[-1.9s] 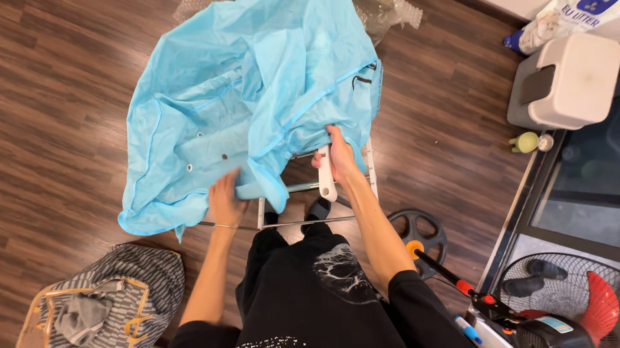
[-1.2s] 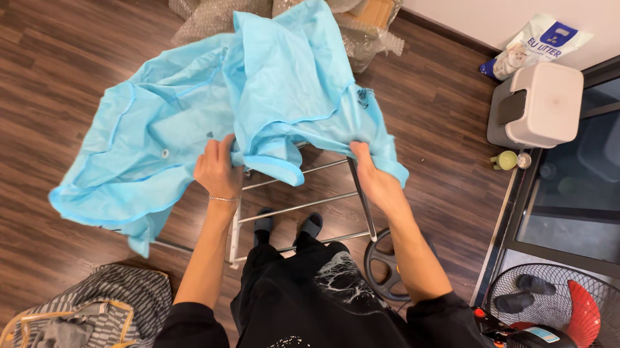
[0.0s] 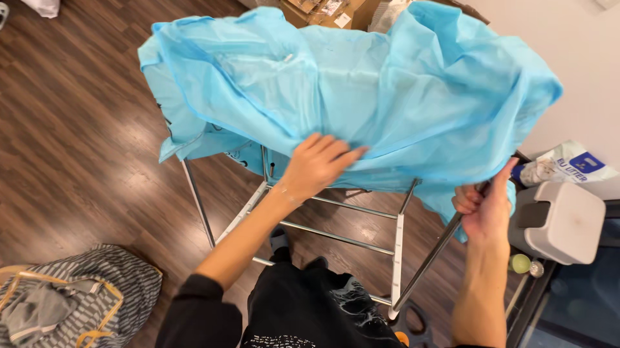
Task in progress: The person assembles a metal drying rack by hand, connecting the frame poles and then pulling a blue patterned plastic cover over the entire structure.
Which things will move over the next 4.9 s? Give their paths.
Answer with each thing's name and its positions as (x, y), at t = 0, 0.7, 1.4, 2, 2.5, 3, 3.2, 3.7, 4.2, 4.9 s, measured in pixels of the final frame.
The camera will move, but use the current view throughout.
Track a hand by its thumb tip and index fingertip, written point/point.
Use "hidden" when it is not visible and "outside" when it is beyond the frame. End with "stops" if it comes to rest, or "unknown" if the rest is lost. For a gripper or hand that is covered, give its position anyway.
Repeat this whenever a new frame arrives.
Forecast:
blue patterned plastic cover: (349, 97) (335, 79) (362, 73) (354, 67) (316, 62) (313, 60) (308, 57) (298, 44) (362, 24) (363, 51)
metal drying rack frame: (325, 234) (302, 217) (288, 203) (290, 180) (310, 171) (305, 169) (311, 170) (325, 169) (377, 159) (441, 136)
left hand: (346, 162)/(362, 147) (186, 125)/(171, 104) (135, 64)/(153, 77) (172, 91)/(175, 86) (172, 82)/(176, 96) (159, 67)/(161, 76) (155, 80)/(148, 73) (363, 147)/(355, 115) (405, 47)/(410, 40) (419, 14)/(403, 21)
right hand: (513, 163)/(480, 185) (552, 148)/(501, 169) (593, 139)/(536, 173) (611, 100)/(552, 144) (537, 111)/(513, 122) (452, 164)/(445, 186) (440, 163)/(436, 185) (407, 159)/(406, 181) (387, 164)/(390, 180) (412, 126)/(415, 115)

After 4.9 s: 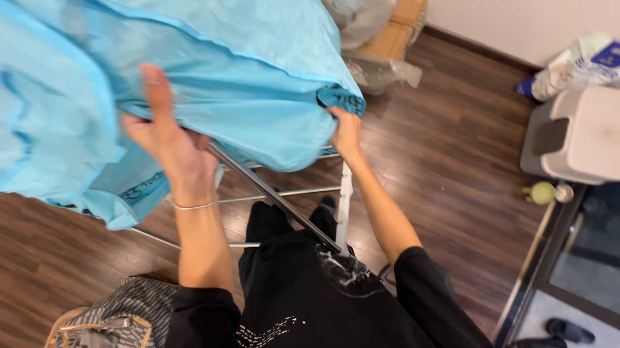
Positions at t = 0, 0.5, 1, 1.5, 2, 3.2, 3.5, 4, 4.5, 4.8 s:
blue patterned plastic cover: (184, 92) (211, 96) (214, 113) (220, 118) (228, 117) (181, 113) (192, 105) (220, 79) (209, 68) (192, 69)
metal drying rack frame: (281, 194) (289, 192) (300, 197) (308, 183) (307, 176) (230, 196) (255, 187) (258, 184) (230, 192) (209, 186)
left hand: (153, 71)/(159, 73) (169, 102)/(174, 104) (278, 191)/(280, 178) (230, 165)/(230, 161) (214, 148)/(221, 148) (267, 103)/(278, 114) (228, 153)/(223, 151) (156, 210)/(158, 215) (142, 221)/(147, 230) (138, 218)/(141, 228)
right hand: (328, 122)/(327, 109) (373, 116)/(381, 114) (367, 115)/(370, 112) (350, 139)/(359, 123) (358, 174)/(356, 163) (319, 199)/(320, 194) (329, 189)/(332, 201) (358, 172)/(360, 187) (361, 150)/(365, 160) (340, 140)/(354, 137)

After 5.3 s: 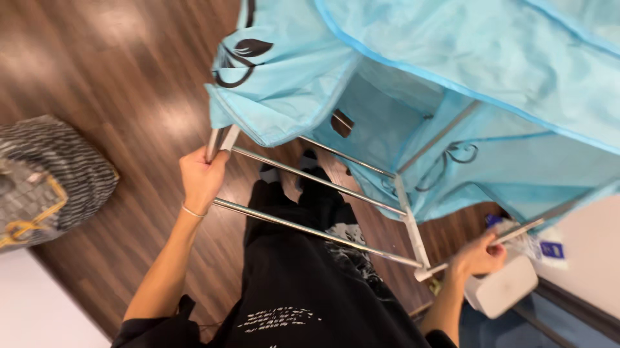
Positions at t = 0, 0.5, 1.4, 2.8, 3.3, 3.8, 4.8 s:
blue patterned plastic cover: (426, 82) (423, 90) (401, 52) outside outside outside outside
metal drying rack frame: (320, 181) (307, 173) (293, 155) (339, 143) (347, 144) (372, 118) (412, 79)
left hand: (225, 150)/(219, 163) (218, 143)/(215, 152) (199, 129)/(194, 136) (182, 49)/(178, 36) (204, 24)/(190, 23) (180, 53)/(178, 44) (166, 37)/(155, 26)
right hand: (495, 232)/(486, 244) (472, 236)/(483, 247) (297, 127)/(309, 109) (336, 89)/(343, 77) (345, 89)/(354, 76) (367, 59)/(378, 44) outside

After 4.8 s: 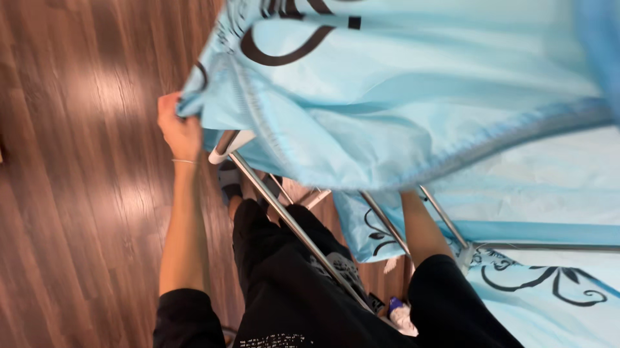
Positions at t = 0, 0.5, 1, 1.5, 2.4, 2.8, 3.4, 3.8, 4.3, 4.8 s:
blue patterned plastic cover: (417, 116) (371, 172) (333, 157) (325, 144) (322, 136) (317, 128) (321, 125) (317, 124) (299, 132) (293, 139)
metal drying rack frame: (378, 213) (340, 160) (311, 165) (327, 165) (338, 159) (341, 152) (331, 161) (330, 161) (324, 160) (325, 159)
left hand: (192, 110)/(187, 98) (140, 121)/(135, 116) unknown
right hand: (389, 150)/(397, 150) (364, 116)/(372, 124) (345, 122)/(351, 132) (362, 135)/(367, 153) (372, 132)/(378, 155) (376, 120)/(384, 144) (363, 128)/(370, 152) (359, 128)/(366, 152) (354, 128)/(360, 151) (350, 127)/(361, 149)

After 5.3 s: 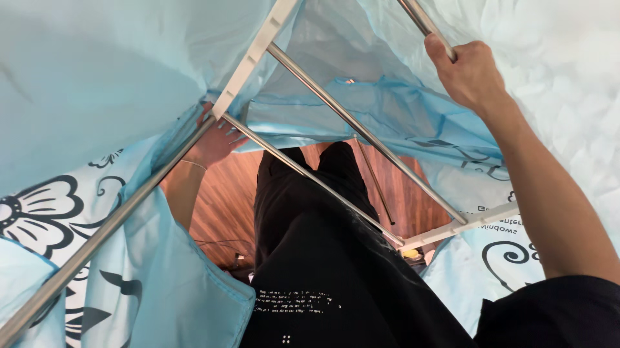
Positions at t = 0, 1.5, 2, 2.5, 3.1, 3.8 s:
blue patterned plastic cover: (310, 102) (292, 94) (295, 99) (291, 95) (296, 97) (321, 68)
left hand: (207, 104)/(232, 108) (213, 119)/(216, 109) (219, 112)/(226, 99) (206, 108)/(221, 103) (209, 108)/(222, 94) (227, 113)/(223, 105)
right hand: (429, 39)/(463, 82) (442, 41)/(470, 53) (445, 39)/(473, 52) (443, 37)/(473, 82) (446, 38)/(478, 61) (440, 36)/(469, 51)

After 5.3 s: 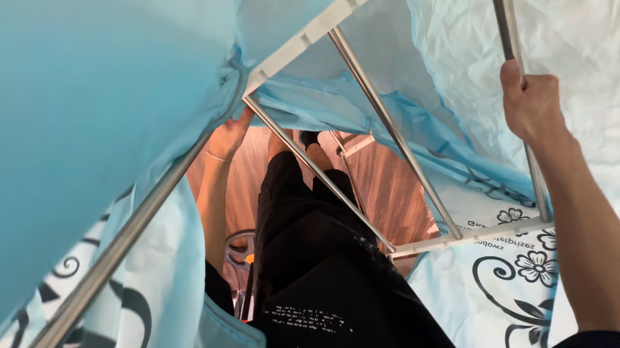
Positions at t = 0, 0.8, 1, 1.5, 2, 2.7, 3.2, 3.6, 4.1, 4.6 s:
blue patterned plastic cover: (310, 92) (403, 85) (418, 78) (442, 93) (451, 87) (458, 88) (455, 98) (470, 136) (480, 169) (504, 181)
metal drying rack frame: (395, 135) (399, 147) (399, 156) (399, 168) (405, 169) (412, 174) (412, 175) (414, 173) (375, 151) (402, 170)
left hand: (249, 105)/(244, 98) outside outside outside outside outside outside outside outside (475, 71)/(486, 36)
right hand: (505, 65)/(519, 112) (505, 71)/(515, 118) (504, 77)/(509, 118) (498, 91)/(515, 134) (505, 88)/(519, 134) (501, 93)/(514, 137) (504, 94)/(513, 139) (506, 103)/(503, 137) (540, 229)/(544, 233) (551, 232)/(541, 223)

